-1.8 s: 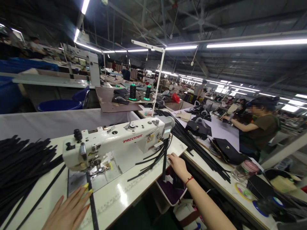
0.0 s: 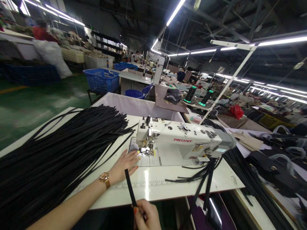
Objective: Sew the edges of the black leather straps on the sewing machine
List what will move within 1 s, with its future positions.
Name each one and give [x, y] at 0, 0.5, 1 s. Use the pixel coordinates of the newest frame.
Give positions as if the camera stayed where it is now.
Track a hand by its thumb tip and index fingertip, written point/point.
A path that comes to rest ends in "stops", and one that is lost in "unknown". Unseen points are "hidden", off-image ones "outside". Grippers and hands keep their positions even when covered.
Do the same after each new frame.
black leather strap: [131, 192] [133, 184] [133, 185]
right hand: [134, 209]/[131, 212] [136, 200]/[135, 203] [138, 200]/[136, 203]

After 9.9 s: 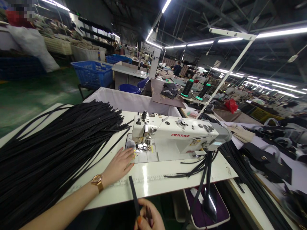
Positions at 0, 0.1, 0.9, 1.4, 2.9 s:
black leather strap: [135, 199] [141, 181] [138, 180] [137, 180] [140, 183]
small thread snips: [149, 215] [147, 205] [141, 165] [140, 163] [134, 160]
left hand: [133, 163]/[137, 156] [131, 161]/[135, 156] [132, 160]/[137, 153] [132, 160]/[137, 153] [124, 143]/[123, 146]
right hand: [140, 217]/[136, 202] [142, 193]/[142, 180] [138, 166]/[134, 164] [137, 165]/[134, 166] [131, 147]/[128, 152]

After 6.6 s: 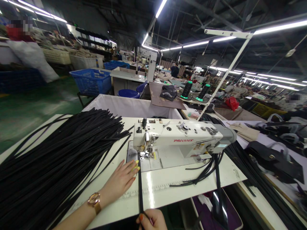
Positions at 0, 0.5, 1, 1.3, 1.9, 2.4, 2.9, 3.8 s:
black leather strap: [141, 188] [141, 189] [140, 189] [140, 189] [140, 188] [140, 187] [140, 185] [140, 166]
small thread snips: hidden [149, 219] [149, 219] [149, 218] [148, 217] [148, 217] [148, 217] [156, 189]

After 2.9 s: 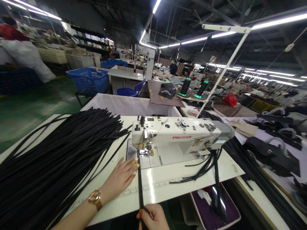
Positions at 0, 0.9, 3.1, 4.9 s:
black leather strap: [140, 182] [139, 163] [125, 126] hidden
small thread snips: [148, 212] [156, 185] [151, 185] outside
left hand: [134, 175]/[140, 167] [135, 174]/[140, 165] [136, 150]/[137, 147] [126, 227]/[134, 224]
right hand: [140, 207]/[135, 219] [154, 184]/[149, 184] [152, 186]/[147, 184] outside

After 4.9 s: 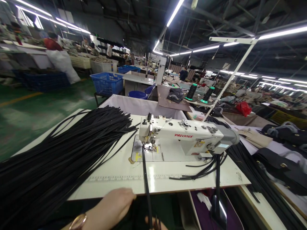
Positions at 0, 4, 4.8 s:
small thread snips: [157, 223] hidden [148, 212]
left hand: [128, 204]/[134, 203] [138, 176]/[144, 167] [138, 176]/[144, 167]

